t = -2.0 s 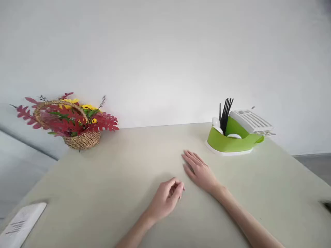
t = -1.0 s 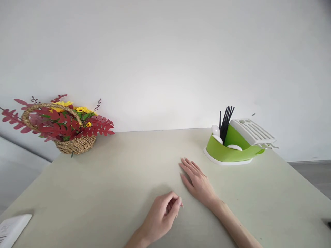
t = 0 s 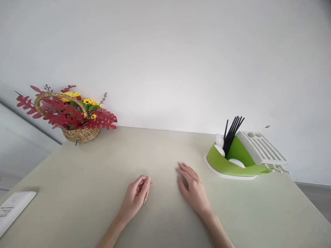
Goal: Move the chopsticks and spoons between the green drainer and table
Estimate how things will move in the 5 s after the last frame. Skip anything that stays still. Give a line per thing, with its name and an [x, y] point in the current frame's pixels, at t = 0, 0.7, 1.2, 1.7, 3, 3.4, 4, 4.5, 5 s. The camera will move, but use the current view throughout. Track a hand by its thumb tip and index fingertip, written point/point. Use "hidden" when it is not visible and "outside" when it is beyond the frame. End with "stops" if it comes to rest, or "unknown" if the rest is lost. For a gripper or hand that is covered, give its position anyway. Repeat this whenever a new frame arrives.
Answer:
left hand: [151, 180]/[151, 189] [150, 180]/[150, 189] [152, 183]/[152, 191] [153, 185]/[152, 193] [152, 186]/[153, 194] [154, 187]/[154, 194] [154, 189]/[154, 196] stops
right hand: [181, 178]/[176, 170] [180, 180]/[176, 173] [180, 180]/[175, 173] [179, 180]/[174, 173] [180, 181]/[174, 174] [180, 181]/[174, 174] [179, 182]/[174, 174] [180, 182]/[175, 175] [206, 182]/[201, 184]

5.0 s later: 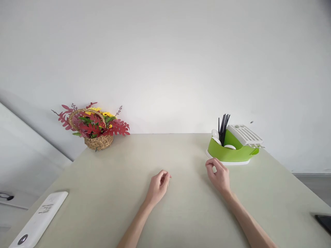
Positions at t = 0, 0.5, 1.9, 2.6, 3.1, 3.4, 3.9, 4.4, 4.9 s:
green and white drainer: [232, 147] [232, 147] [204, 149] [188, 155] [186, 157] stops
bunch of black chopsticks: [222, 132] [222, 132] [193, 133] [173, 141] stops
bunch of white spoons: [216, 137] [216, 137] [187, 140] [164, 149] stops
right hand: [210, 165]/[206, 167] [231, 163]/[227, 165] [215, 162]/[218, 152] [202, 168]/[197, 163] [201, 170]/[196, 165] stops

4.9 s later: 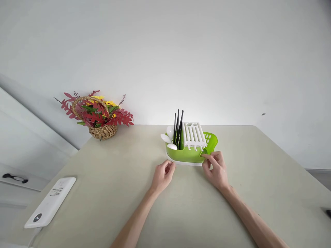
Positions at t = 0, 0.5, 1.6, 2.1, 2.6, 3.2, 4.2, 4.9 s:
left hand: [175, 164]/[174, 172] [176, 165]/[174, 173] [177, 166]/[175, 174] [176, 166]/[175, 174] [154, 155]/[154, 149] [135, 112]/[131, 107] [193, 107]/[167, 99] [192, 120]/[192, 115]
right hand: [206, 161]/[201, 157] [216, 154]/[218, 149] [213, 152]/[211, 147] [216, 151]/[211, 146] [217, 151]/[212, 144] [217, 150]/[212, 144] [217, 149]/[212, 144] [215, 149]/[210, 144]

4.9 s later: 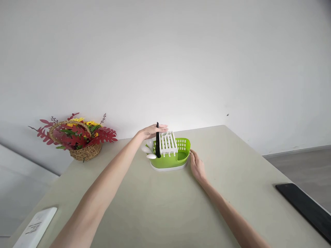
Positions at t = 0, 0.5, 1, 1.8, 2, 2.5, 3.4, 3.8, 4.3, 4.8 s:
bunch of black chopsticks: [158, 142] [157, 142] [147, 136] [102, 183] [96, 192] [83, 217] [83, 214] stops
left hand: [168, 132]/[169, 126] [168, 127]/[172, 133] [147, 114]/[156, 117] [124, 155]/[126, 159] [120, 161]/[122, 165] [113, 179]/[118, 170] [111, 171]/[115, 168] [98, 160]/[100, 160] [156, 166]/[151, 143] [156, 159]/[155, 141]
right hand: [192, 154]/[189, 150] [191, 155]/[187, 150] [190, 155]/[186, 151] [190, 157]/[186, 154] stops

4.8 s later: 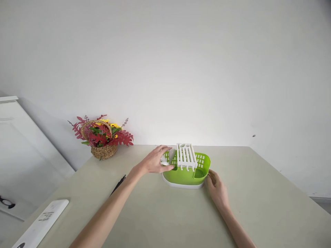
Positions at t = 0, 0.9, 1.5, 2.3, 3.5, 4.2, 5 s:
bunch of white spoons: [168, 158] [170, 154] [170, 155] [170, 155] [159, 141] [128, 192] [128, 207]
left hand: [172, 168]/[173, 149] [173, 157]/[176, 150] [173, 157]/[176, 152] [173, 158]/[175, 156] [159, 127]/[159, 125] [137, 175]/[138, 171] [137, 192]/[140, 188]

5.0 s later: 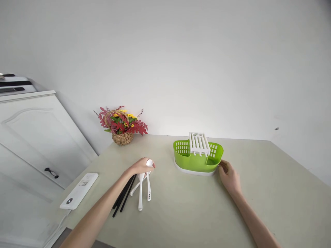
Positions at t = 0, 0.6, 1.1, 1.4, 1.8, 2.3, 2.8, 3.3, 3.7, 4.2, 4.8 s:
green and white drainer: [198, 156] [198, 156] [198, 156] [198, 156] [198, 156] [198, 155] [192, 155] [166, 152] [155, 148] stops
bunch of white spoons: [144, 182] [146, 184] [148, 184] [150, 185] [151, 188] [150, 183] stops
left hand: [151, 170]/[154, 168] [155, 169]/[156, 167] [157, 169]/[156, 168] [160, 168]/[156, 168] [159, 166]/[157, 164] [179, 208]/[181, 207] [177, 218]/[181, 220] [177, 220]/[180, 222] [177, 222]/[181, 222] [178, 220]/[181, 223] [179, 216]/[182, 218]
right hand: [220, 167]/[217, 161] [220, 167]/[217, 161] [220, 167]/[218, 161] [220, 167]/[218, 161] [220, 167]/[218, 161] [218, 167]/[220, 159] [207, 169]/[208, 160] [171, 166]/[183, 156] [162, 162]/[172, 153] [172, 173]/[173, 162] [181, 177]/[176, 171]

